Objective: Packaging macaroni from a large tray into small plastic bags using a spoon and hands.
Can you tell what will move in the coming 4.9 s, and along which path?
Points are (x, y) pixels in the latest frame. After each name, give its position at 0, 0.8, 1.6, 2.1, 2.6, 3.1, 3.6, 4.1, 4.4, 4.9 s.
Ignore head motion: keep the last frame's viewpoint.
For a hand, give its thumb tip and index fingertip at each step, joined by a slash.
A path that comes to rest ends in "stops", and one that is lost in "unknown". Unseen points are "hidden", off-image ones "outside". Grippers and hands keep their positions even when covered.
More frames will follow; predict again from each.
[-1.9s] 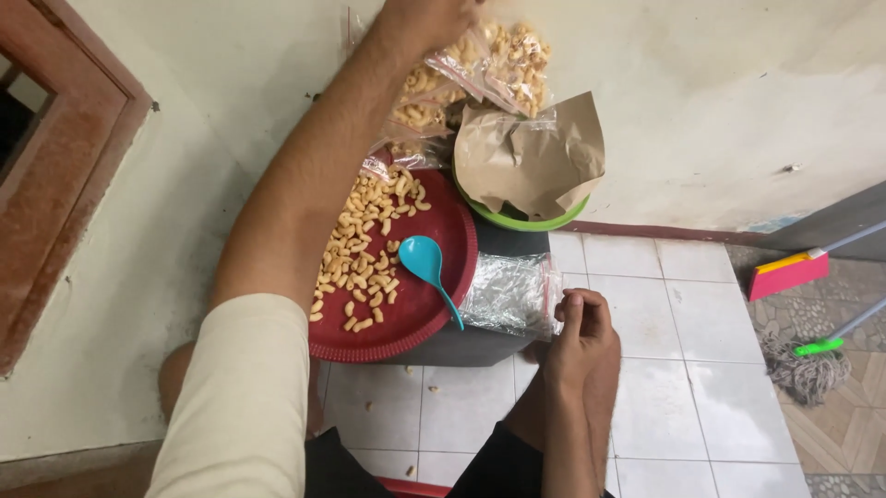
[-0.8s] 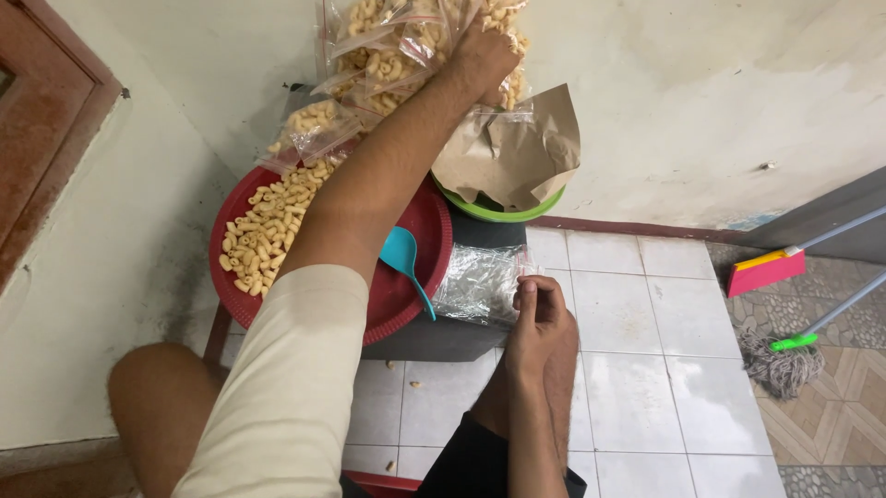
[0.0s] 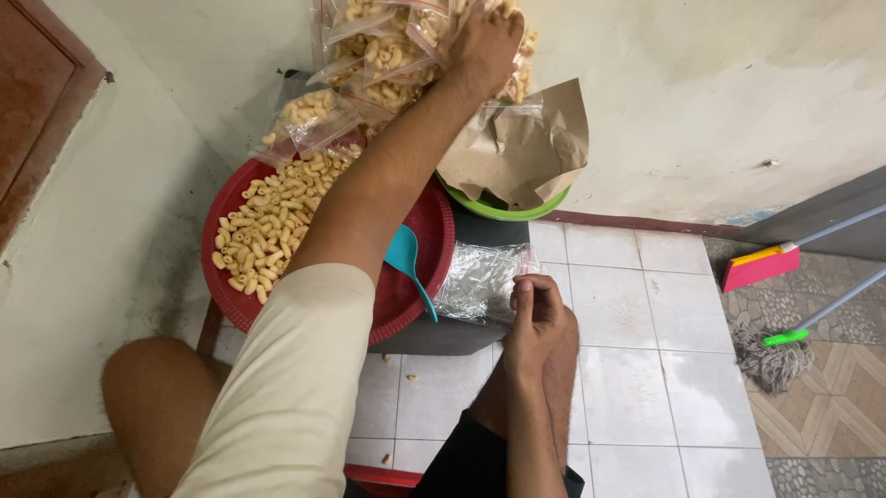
small clear zip bag: hidden hidden hidden (468, 284) (478, 290) (452, 295) (470, 281) (409, 380) (388, 402) (379, 402)
zip bag filled with macaroni: (512, 58) hidden (484, 134) stops
right hand: (522, 282)/(516, 281) (517, 282)/(509, 281) (483, 300)/(484, 295) (435, 307)/(435, 299) (422, 305)/(423, 300) (471, 287)/(467, 286) (507, 300)/(502, 293) (450, 359)/(452, 348) (413, 370)/(412, 360) (398, 360)/(401, 368)

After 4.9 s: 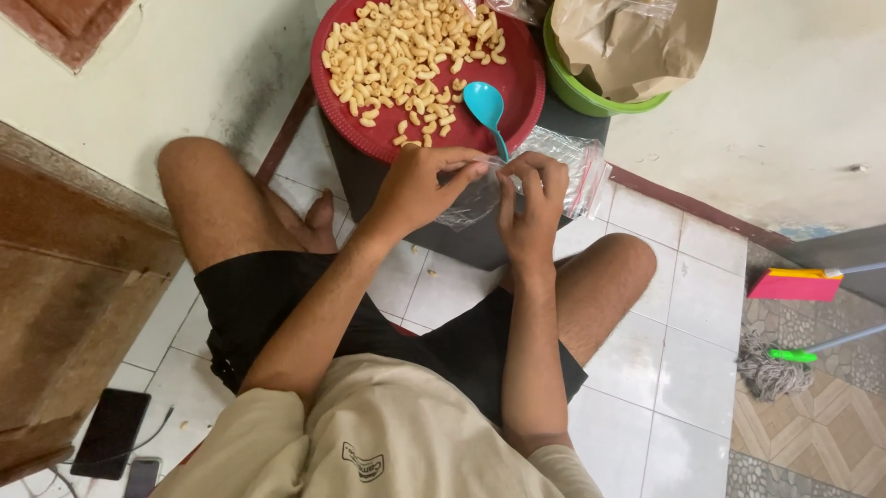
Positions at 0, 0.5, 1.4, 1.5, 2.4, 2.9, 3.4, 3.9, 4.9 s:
small clear zip bag: (473, 194) (472, 163) (489, 145) (490, 145) (478, 144) (469, 144) (463, 152) (398, 144) (393, 161)
left hand: (482, 167)/(487, 157) (459, 184)/(466, 148) (428, 163)/(433, 138) (428, 160)/(433, 140) (428, 127)/(432, 129) (425, 120)/(424, 128) (424, 114)/(417, 138) (431, 203)/(461, 123) (407, 187)/(393, 131)
right hand: (498, 169)/(501, 173) (512, 172)/(511, 171) (545, 165)/(542, 164) (549, 165)/(545, 164) (536, 167)/(532, 166) (529, 167)/(525, 166) (519, 168)/(515, 168) (445, 174)/(446, 173) (513, 120)/(519, 122)

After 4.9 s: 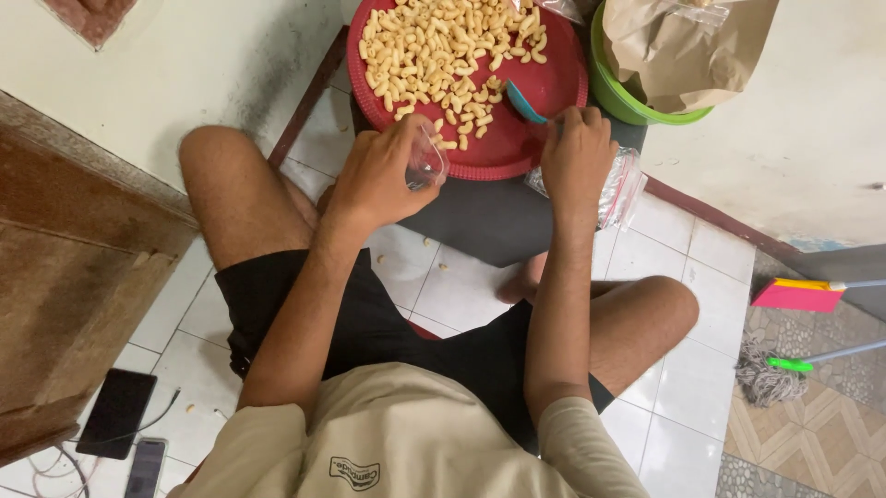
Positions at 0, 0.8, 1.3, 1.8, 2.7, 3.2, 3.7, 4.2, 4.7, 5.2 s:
turquoise plastic spoon: (525, 105) (541, 73) (499, 92) (502, 102) (522, 82) (468, 146) (467, 106) (516, 91) (474, 112) (564, 33)
small clear zip bag: (425, 163) (420, 170) (416, 167) (417, 167) (410, 174) (408, 182) (406, 177) (391, 149) (438, 49) (471, 76)
left hand: (435, 191)/(427, 132) (438, 187)/(424, 141) (441, 190)/(427, 146) (443, 183)/(423, 142) (445, 159)/(424, 128) (445, 165)/(427, 145) (442, 169)/(425, 144) (428, 142)/(412, 112) (470, 62)/(453, 9) (504, 103)/(485, 59)
right hand: (550, 127)/(556, 130) (566, 100)/(562, 104) (533, 113)/(521, 111) (538, 123)/(529, 118) (556, 115)/(551, 91) (506, 153)/(499, 149) (514, 129)/(502, 113) (549, 116)/(542, 99) (508, 126)/(505, 114) (589, 93)/(599, 57)

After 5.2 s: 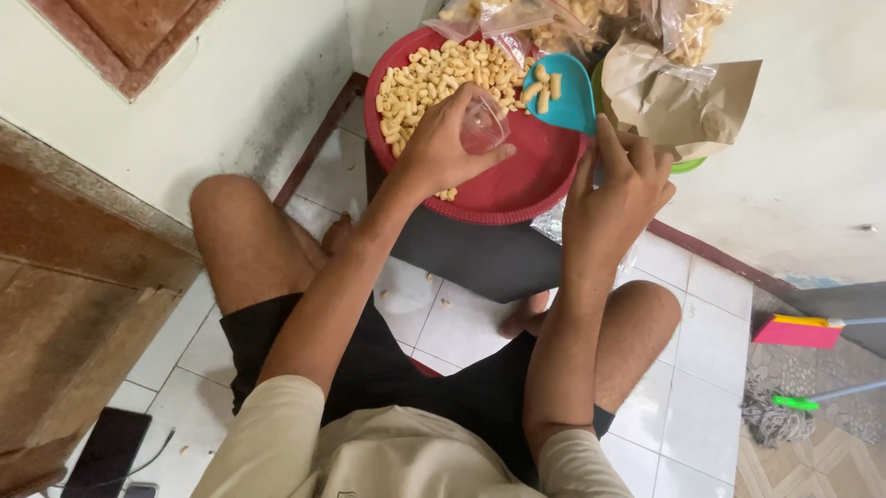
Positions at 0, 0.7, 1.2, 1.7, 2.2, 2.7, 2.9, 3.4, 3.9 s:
turquoise plastic spoon: (565, 97) (529, 167) (449, 173) (548, 113) (566, 87) (481, 187) (468, 134) (532, 60) (551, 157)
small clear zip bag: (479, 130) (443, 85) (439, 97) (481, 117) (496, 119) (456, 73) (446, 70) (473, 92) (463, 89)
left hand: (509, 155)/(492, 117) (480, 99)/(455, 61) (471, 109)/(450, 70) (504, 141)/(490, 102) (522, 138)/(511, 99) (484, 91)/(468, 58) (473, 87)/(457, 53) (492, 113)/(480, 71) (490, 102)/(475, 66)
right hand: (588, 150)/(596, 119) (564, 177)/(561, 164) (490, 183)/(480, 166) (580, 156)/(582, 128) (590, 151)/(597, 106) (525, 187)/(518, 179) (505, 150)/(502, 139) (566, 106)/(568, 77) (593, 151)/(590, 162)

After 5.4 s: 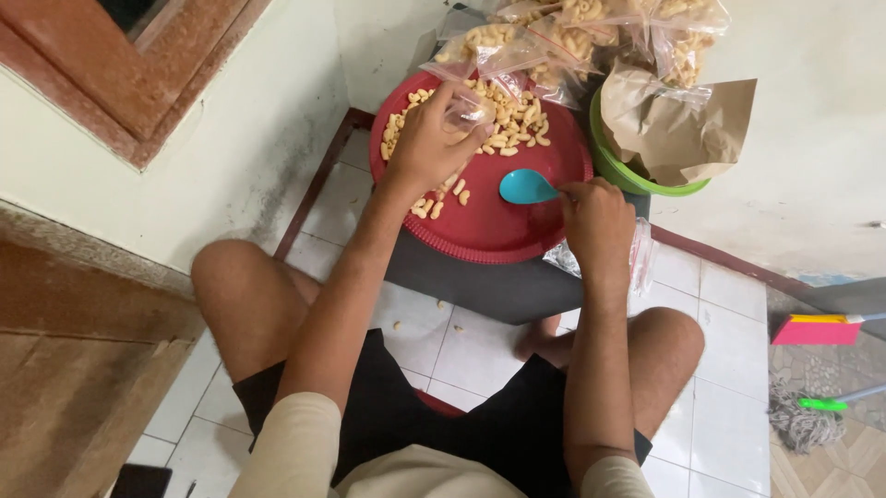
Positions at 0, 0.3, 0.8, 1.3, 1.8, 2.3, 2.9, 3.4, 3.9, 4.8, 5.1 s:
turquoise plastic spoon: (530, 188) (525, 189) (584, 227) (584, 227) (510, 177) (441, 200) (468, 185) (495, 176) (448, 187) (505, 212) (436, 195)
small clear zip bag: (462, 131) (489, 140) (508, 185) (439, 187) (372, 208) (356, 201) (372, 205) (406, 220) (413, 220) (384, 209) (390, 210)
left hand: (486, 131)/(476, 106) (511, 120)/(505, 85) (527, 177)/(561, 86) (456, 176)/(455, 123) (394, 198)/(379, 158) (383, 204)/(369, 164) (402, 214)/(387, 177) (431, 235)/(417, 199) (442, 235)/(426, 203) (411, 217)/(394, 193) (416, 217)/(399, 193)
right hand: (567, 197)/(567, 186) (529, 200)/(548, 162) (494, 226)/(509, 188) (543, 209)/(558, 178) (553, 198)/(536, 192) (481, 220)/(471, 212) (508, 210)/(498, 199) (536, 205)/(525, 193) (500, 222)/(484, 200) (545, 222)/(538, 221) (473, 207)/(467, 202)

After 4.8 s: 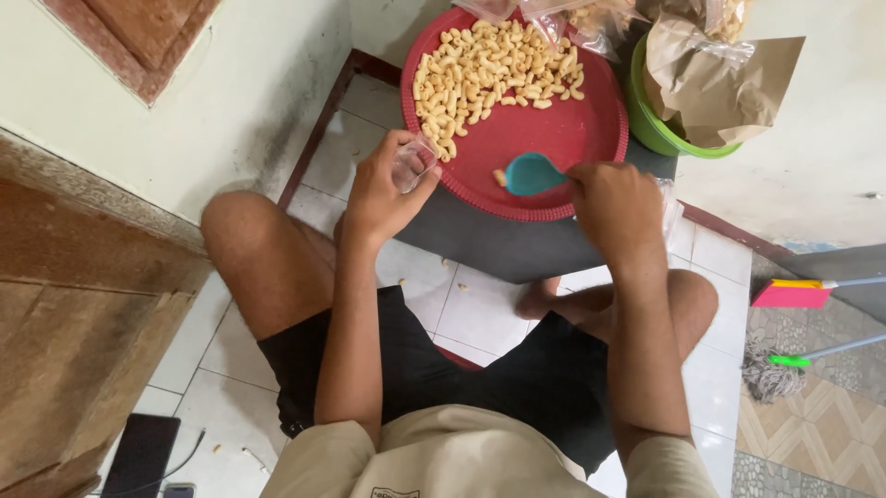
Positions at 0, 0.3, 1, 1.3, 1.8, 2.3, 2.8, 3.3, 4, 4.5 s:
turquoise plastic spoon: (536, 174) (468, 152) (509, 137) (504, 136) (502, 137) (493, 155) (471, 127) (515, 109) (598, 141) (591, 147)
small clear zip bag: (413, 165) (418, 167) (445, 174) (455, 169) (459, 165) (405, 154) (398, 157) (458, 139) (469, 83) (472, 116)
left hand: (441, 175)/(423, 147) (445, 175)/(428, 148) (470, 186)/(448, 153) (481, 183)/(455, 150) (487, 176)/(459, 143) (437, 161)/(405, 133) (430, 165)/(400, 135) (487, 151)/(459, 120) (492, 98)/(480, 55) (470, 109)/(472, 47)
right hand: (575, 187)/(567, 186) (505, 167)/(497, 162) (560, 175)/(548, 158) (553, 182)/(544, 158) (549, 182)/(543, 157) (530, 171)/(526, 172) (514, 152)/(505, 143) (559, 161)/(554, 136) (621, 170)/(620, 156) (614, 177)/(615, 165)

